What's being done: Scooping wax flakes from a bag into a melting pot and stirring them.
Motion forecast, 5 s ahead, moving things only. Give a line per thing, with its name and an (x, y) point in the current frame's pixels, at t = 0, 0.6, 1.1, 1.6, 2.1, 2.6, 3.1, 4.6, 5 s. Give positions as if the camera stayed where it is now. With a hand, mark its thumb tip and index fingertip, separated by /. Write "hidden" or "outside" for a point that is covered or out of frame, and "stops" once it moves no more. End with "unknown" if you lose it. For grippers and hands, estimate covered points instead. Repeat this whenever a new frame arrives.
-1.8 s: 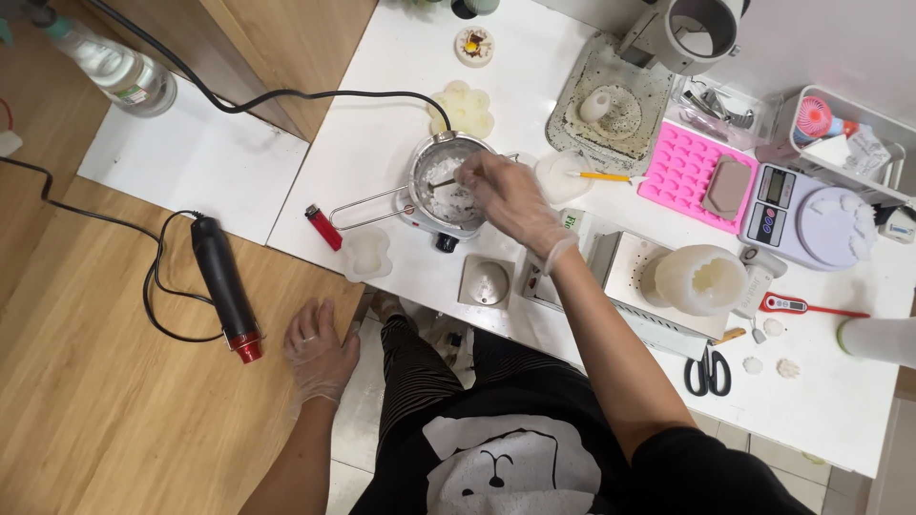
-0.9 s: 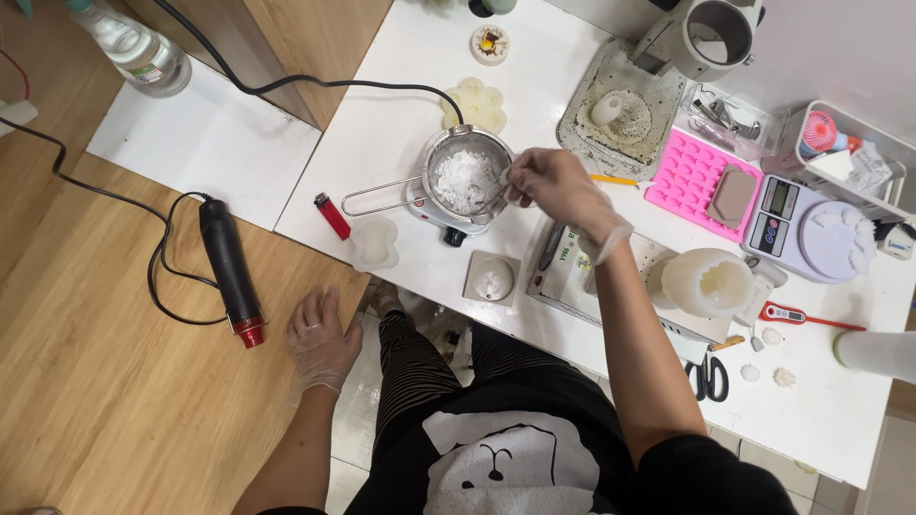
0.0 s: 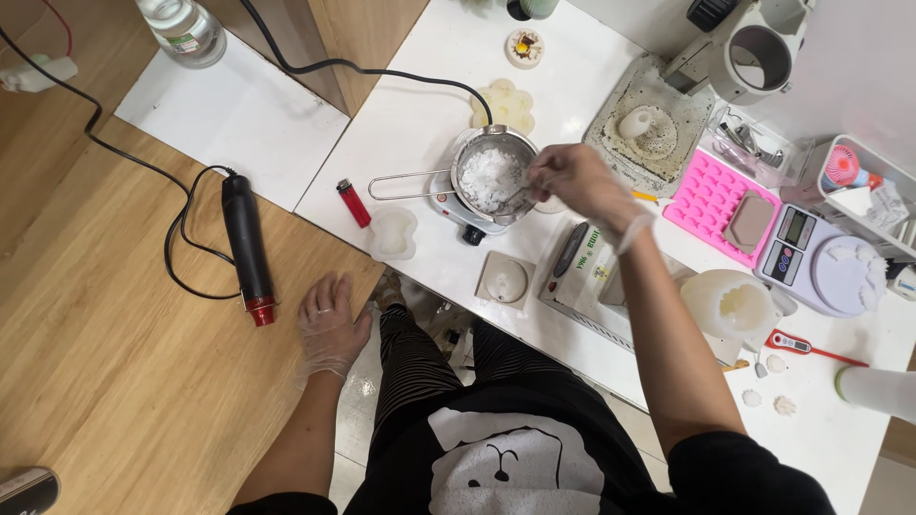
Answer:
small metal stirring spoon: (521, 192) (520, 184) (515, 170) (515, 175) (527, 167) (543, 154) (534, 186) stops
right hand: (539, 172)/(528, 179) (536, 161)/(533, 162) (511, 146)/(518, 143) (506, 143)/(514, 145) (516, 136)/(526, 144) (550, 155)/(540, 159) (551, 195)/(546, 184) (548, 175)/(546, 174) (552, 174)/(546, 179)

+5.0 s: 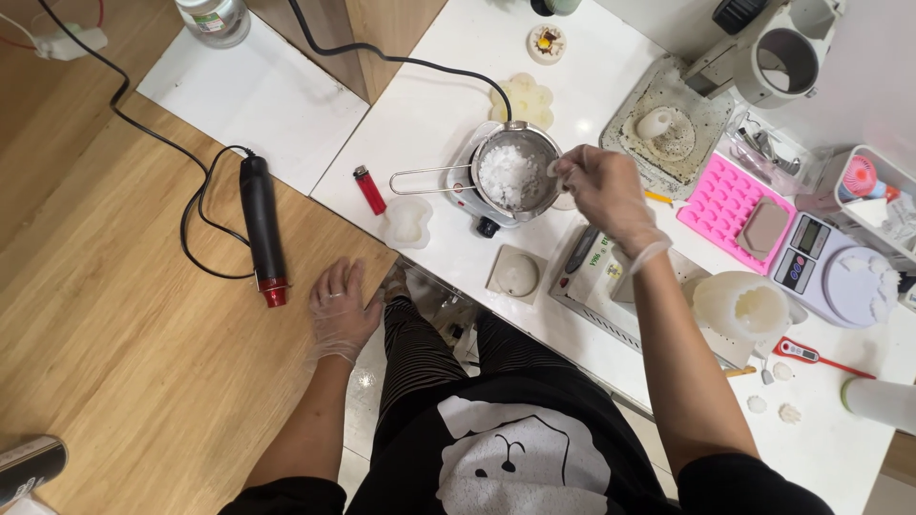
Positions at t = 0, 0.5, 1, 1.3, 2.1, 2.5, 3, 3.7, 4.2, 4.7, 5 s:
small metal stirring spoon: (545, 176) (536, 190) (538, 182) (537, 180) (528, 153) (537, 163) (535, 178) (532, 182) (532, 167) (529, 176) (527, 165)
right hand: (561, 170)/(554, 175) (552, 180)/(547, 184) (556, 184)/(552, 177) (552, 181)/(547, 182) (544, 152)/(539, 153) (557, 169)/(548, 165) (555, 168)/(553, 174) (551, 171)/(550, 179) (547, 163)/(547, 171) (544, 169)/(544, 176) (549, 158)/(544, 163)

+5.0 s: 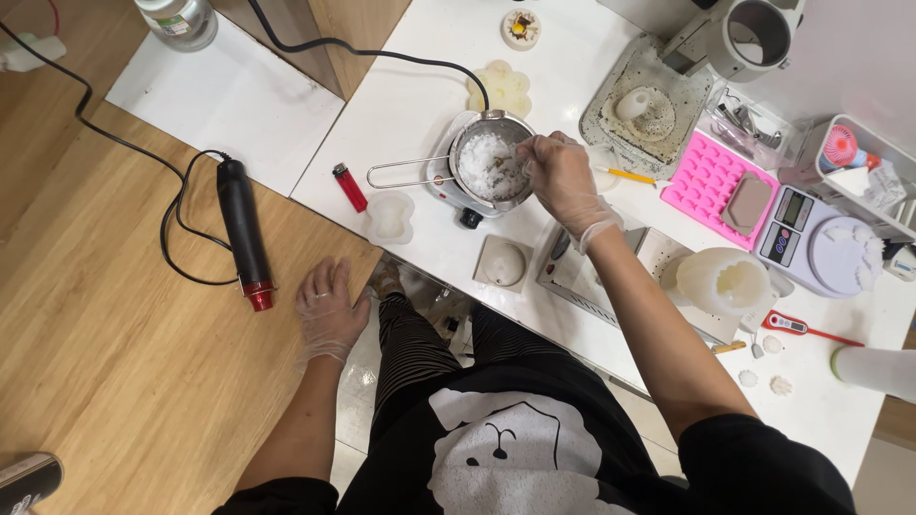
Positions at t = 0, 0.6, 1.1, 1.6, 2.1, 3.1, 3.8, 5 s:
small metal stirring spoon: (510, 159) (515, 135) (520, 142) (510, 149) (528, 146) (505, 151) (495, 161) (494, 166)
left hand: (368, 297)/(343, 261) (367, 297)/(344, 259) (366, 297)/(343, 258) (366, 293)/(341, 256) (363, 291)/(335, 255) (406, 201)/(398, 167) (395, 211)/(384, 174) (389, 215)/(381, 176)
right hand: (531, 151)/(526, 156) (524, 137)/(517, 136) (536, 129)/(536, 135) (525, 147)/(524, 147) (539, 143)/(539, 150) (517, 146)/(514, 149) (515, 150)/(506, 155) (506, 153)/(498, 155)

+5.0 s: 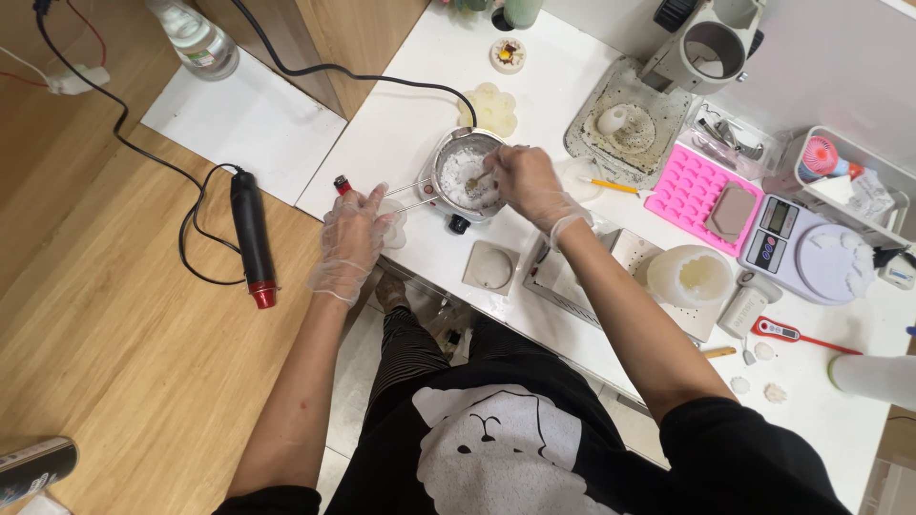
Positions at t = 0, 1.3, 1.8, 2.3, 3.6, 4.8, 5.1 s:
small metal stirring spoon: (484, 176) (496, 162) (492, 177) (514, 160) (491, 182) (504, 147) (486, 169)
left hand: (389, 221)/(383, 187) (394, 224)/(376, 184) (394, 226)/(380, 200) (392, 225)/(375, 203) (394, 226)/(378, 205) (397, 231)/(378, 213) (398, 231)/(378, 213)
right hand: (494, 164)/(488, 167) (511, 154)/(507, 158) (505, 168)/(500, 179) (524, 147)/(522, 155) (504, 174)/(498, 174) (514, 139)/(511, 143) (515, 154)/(502, 163)

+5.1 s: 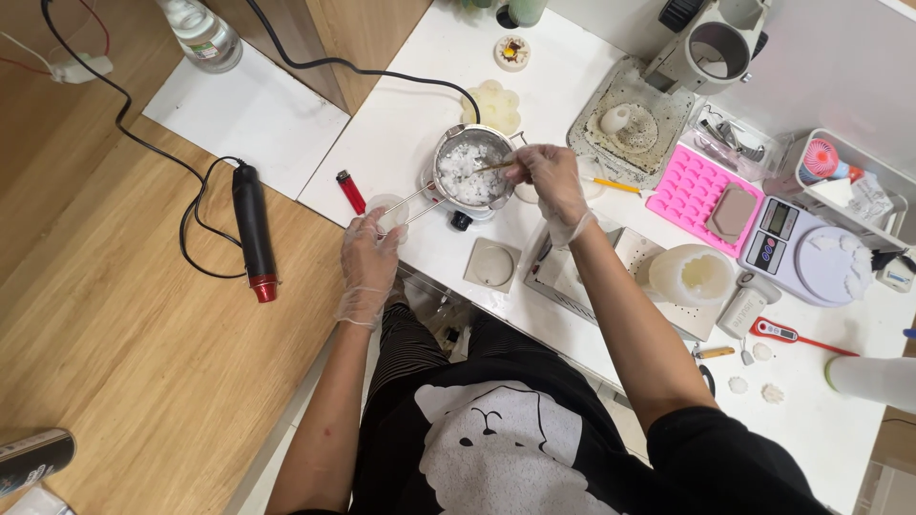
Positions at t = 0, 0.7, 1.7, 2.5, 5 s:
small metal stirring spoon: (492, 167) (499, 174) (474, 175) (491, 175) hidden
left hand: (403, 229)/(384, 210) (362, 267)/(327, 249) (338, 340)/(321, 303) (338, 339)/(320, 302) outside
right hand: (522, 152)/(509, 161) (509, 167)/(506, 171) (493, 182)/(489, 184) (504, 176)/(502, 172) unknown

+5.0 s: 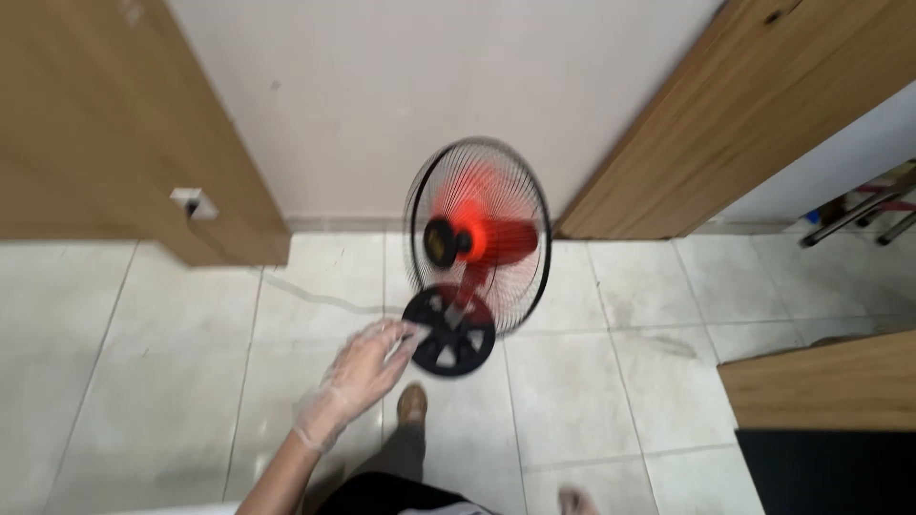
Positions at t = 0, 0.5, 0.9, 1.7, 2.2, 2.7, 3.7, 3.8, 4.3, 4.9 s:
red and black standing fan: (472, 243) (495, 226) (490, 223) (485, 208) (485, 208) hidden hidden hidden hidden hidden
left hand: (409, 349)/(412, 334) (378, 296)/(373, 294) (395, 364)/(381, 371) outside outside outside unknown

